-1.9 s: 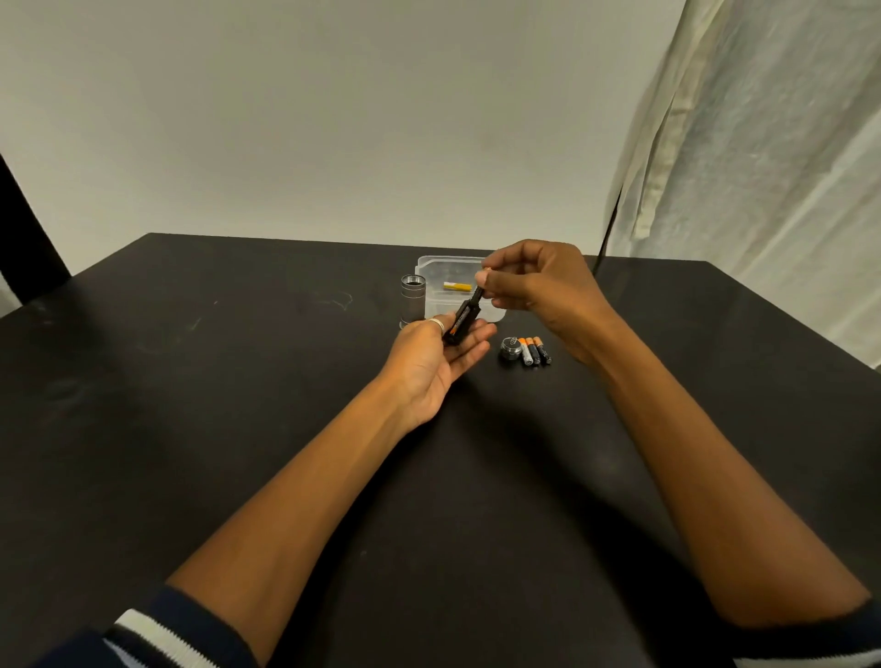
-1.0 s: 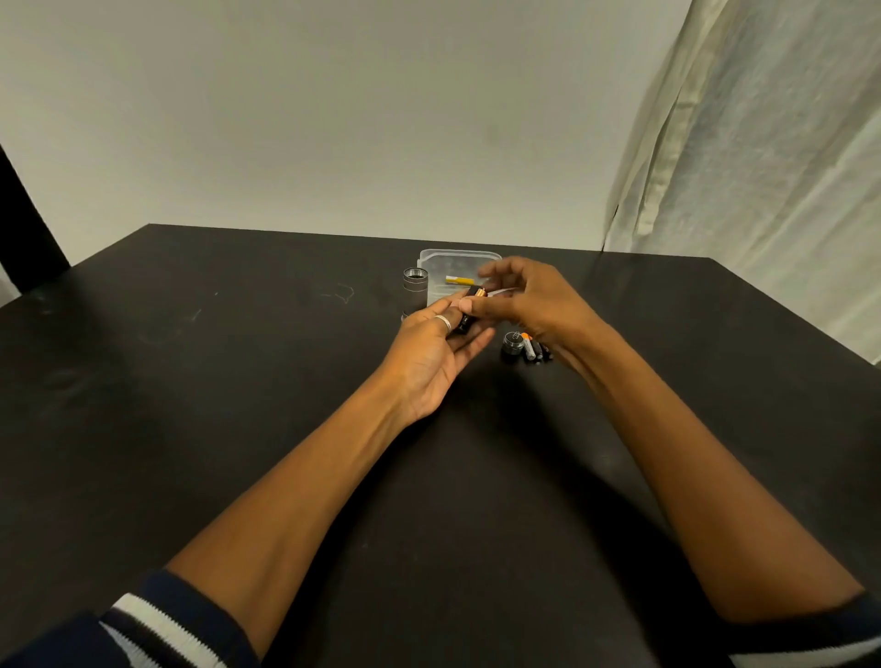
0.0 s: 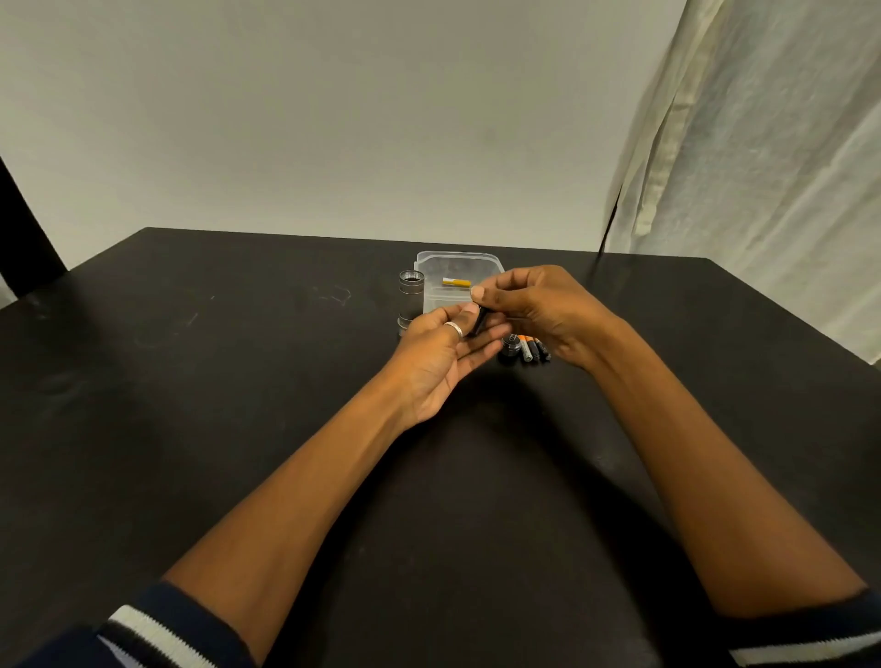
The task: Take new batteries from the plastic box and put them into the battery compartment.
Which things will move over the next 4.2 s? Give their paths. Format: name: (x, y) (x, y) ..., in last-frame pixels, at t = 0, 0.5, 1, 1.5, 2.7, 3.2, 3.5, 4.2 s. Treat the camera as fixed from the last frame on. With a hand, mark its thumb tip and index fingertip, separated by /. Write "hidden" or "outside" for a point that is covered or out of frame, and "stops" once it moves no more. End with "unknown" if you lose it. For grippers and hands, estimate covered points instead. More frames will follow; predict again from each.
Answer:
black battery compartment: (480, 315) (473, 311) (473, 311) (470, 308) (466, 305) (462, 300) (459, 296) (470, 300)
yellow and white battery: (456, 282) (456, 282) (448, 280) (467, 238) (477, 287) (471, 295) stops
left hand: (475, 306)/(490, 306) (459, 307)/(486, 310) (461, 308)/(482, 312) (455, 304)/(485, 309) (462, 306)/(479, 305) (462, 307)/(476, 300) (458, 305)/(475, 298) (462, 302)/(483, 303)
right hand: (473, 297)/(474, 299) (467, 265)/(456, 267) (462, 282)/(454, 272) (477, 238)/(469, 225) (484, 295)/(482, 283) (474, 304)/(478, 302) (466, 307)/(476, 308) (472, 308)/(467, 281)

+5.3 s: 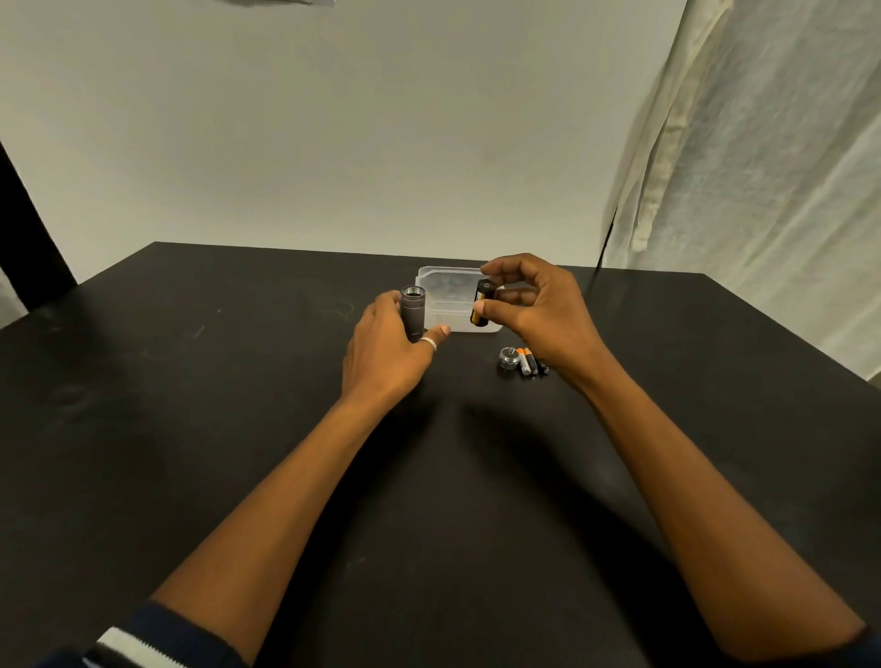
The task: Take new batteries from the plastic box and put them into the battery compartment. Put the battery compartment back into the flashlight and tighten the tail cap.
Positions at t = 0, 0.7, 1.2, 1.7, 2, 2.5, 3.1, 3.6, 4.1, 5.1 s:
black battery compartment: (483, 302) (484, 281) hidden hidden hidden hidden hidden hidden hidden hidden
yellow and white battery: (478, 306) (484, 277) hidden hidden hidden hidden hidden hidden hidden hidden
silver flashlight body: (413, 314) (437, 310) (443, 314) (437, 320) stops
silver tail cap: (508, 358) (508, 358) (508, 358) (508, 358) (508, 357) (509, 291) (490, 299) (482, 306) (479, 314) (481, 316)
left hand: (446, 324)/(403, 296) (451, 323)/(437, 285) (454, 326)/(444, 286) (451, 331)/(437, 293) (449, 331)/(437, 296) (453, 332)/(439, 295) (454, 336)/(429, 317) (458, 343)/(437, 321) (456, 345)/(440, 320) (456, 340)/(441, 315)
right hand: (477, 307)/(485, 272) (499, 276)/(506, 268) (475, 287)/(476, 289) (499, 324)/(497, 307) (499, 369)/(506, 347) (504, 299)/(499, 280) (490, 300)/(485, 288) (482, 325)/(476, 298) (484, 331)/(474, 301) (486, 333)/(477, 310)

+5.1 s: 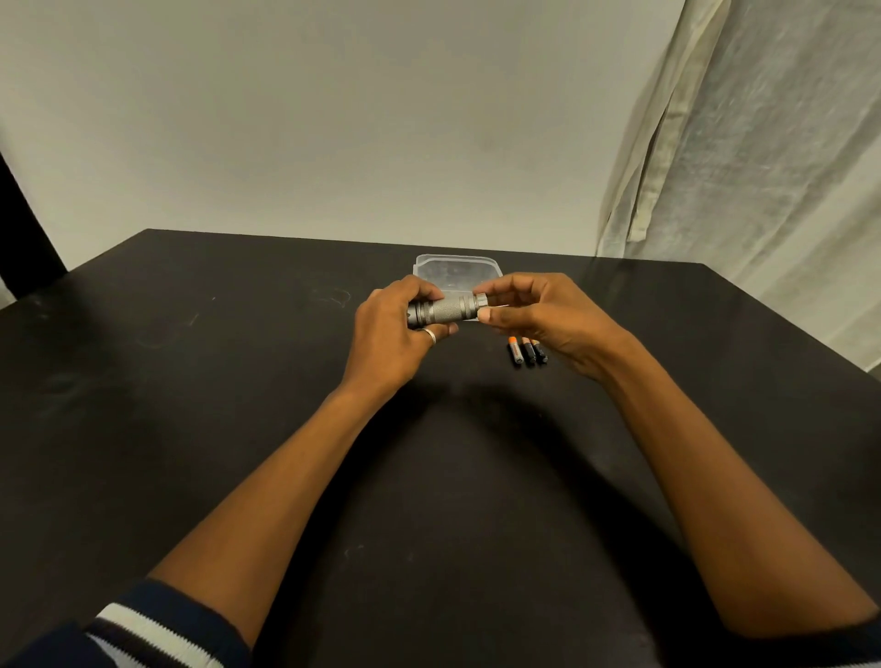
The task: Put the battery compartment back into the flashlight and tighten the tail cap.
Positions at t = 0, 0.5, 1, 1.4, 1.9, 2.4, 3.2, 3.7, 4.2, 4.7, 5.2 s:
right hand: (485, 320)/(476, 297) (486, 312)/(479, 293) (482, 293)/(477, 305) (481, 281)/(484, 325) (486, 298)/(492, 303) (486, 322)/(483, 296) (486, 311)/(483, 291) (482, 297)/(481, 317) (481, 301)/(481, 311) (483, 310)/(481, 308) (481, 292)/(482, 326)

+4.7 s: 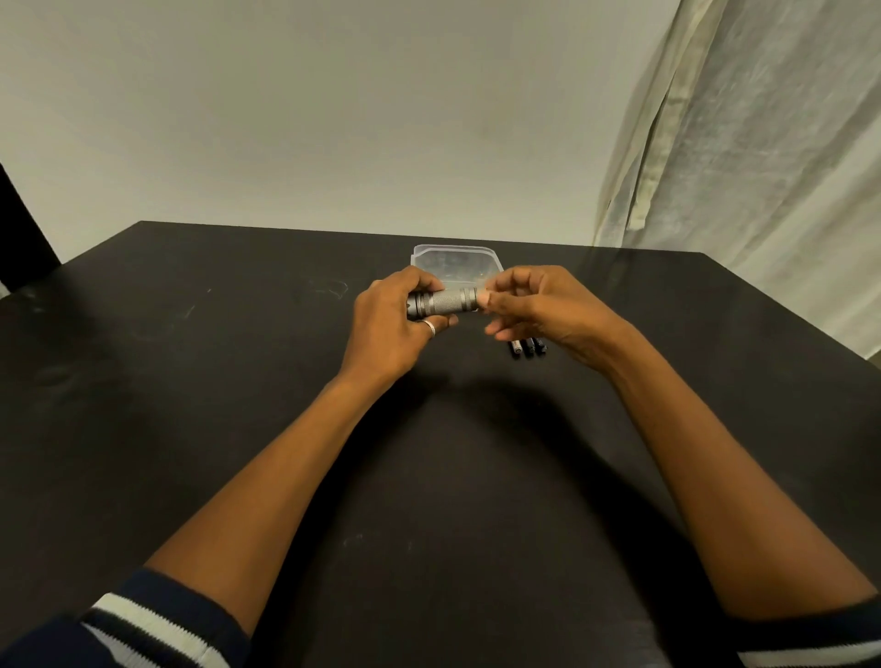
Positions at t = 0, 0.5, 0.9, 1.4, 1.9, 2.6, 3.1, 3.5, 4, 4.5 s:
right hand: (481, 299)/(479, 299) (479, 282)/(480, 316) (478, 292)/(480, 312) (484, 277)/(484, 323) (478, 292)/(478, 309) (478, 290)/(480, 316) (477, 288)/(482, 320) (479, 311)/(478, 300) (477, 285)/(477, 319) (475, 288)/(473, 316)

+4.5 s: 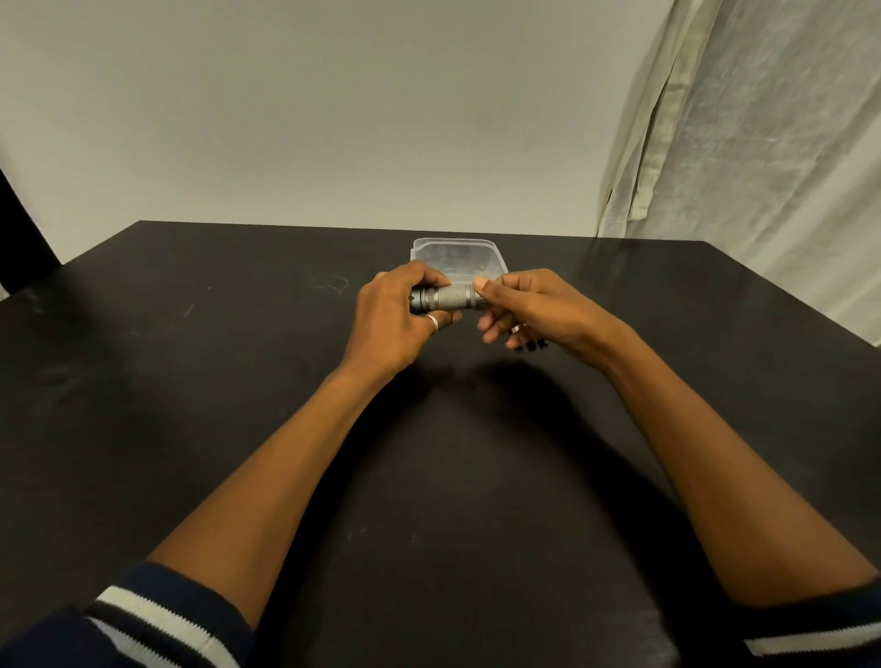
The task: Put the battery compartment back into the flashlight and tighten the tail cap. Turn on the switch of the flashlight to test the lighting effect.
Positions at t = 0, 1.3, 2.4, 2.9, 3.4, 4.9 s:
silver tail cap: (482, 295) (431, 334) (432, 344) (433, 335) (431, 339) (437, 310)
left hand: (457, 317)/(444, 287) (430, 272)/(434, 291) (443, 280)/(443, 303) (445, 290)/(444, 308) (439, 274)/(436, 292) (432, 270)/(438, 277)
right hand: (475, 280)/(474, 308) (439, 333)/(407, 304) (436, 344)/(407, 320) (436, 338)/(407, 315) (437, 339)/(408, 312) (442, 306)/(416, 280)

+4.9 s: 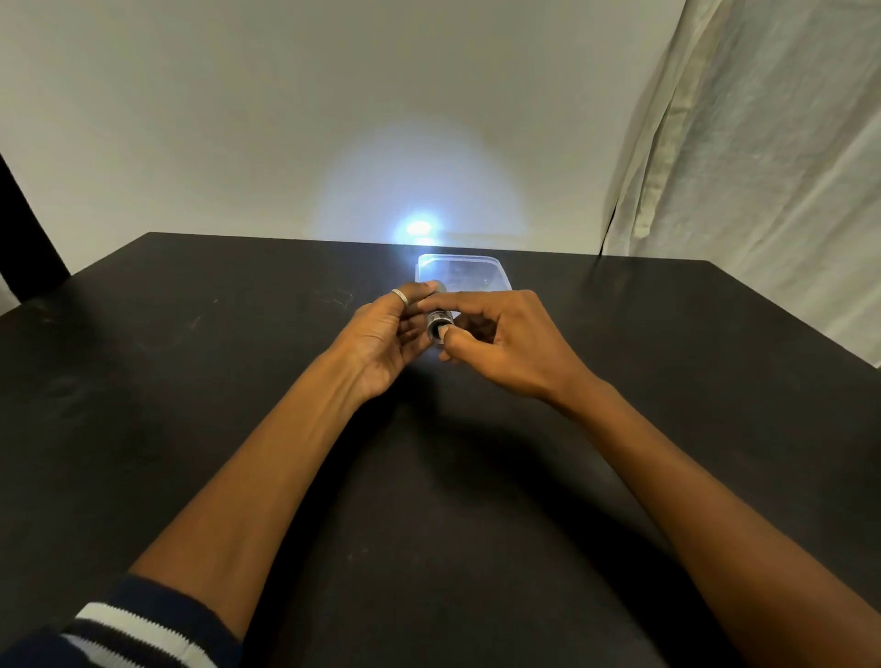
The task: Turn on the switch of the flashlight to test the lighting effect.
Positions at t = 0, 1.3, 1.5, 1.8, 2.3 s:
silver flashlight body: (435, 311) (435, 291) (434, 292) (408, 285) (351, 268)
silver tail cap: (442, 328) (466, 291) (457, 258) (423, 250) (350, 238)
left hand: (437, 288)/(443, 295) (398, 284)/(421, 305) (408, 308)/(423, 274) (412, 313)/(410, 287) (337, 291)/(352, 281)
right hand: (446, 325)/(421, 298) (448, 302)/(445, 275) (435, 267)/(445, 263) (392, 253)/(411, 267) (351, 288)/(352, 295)

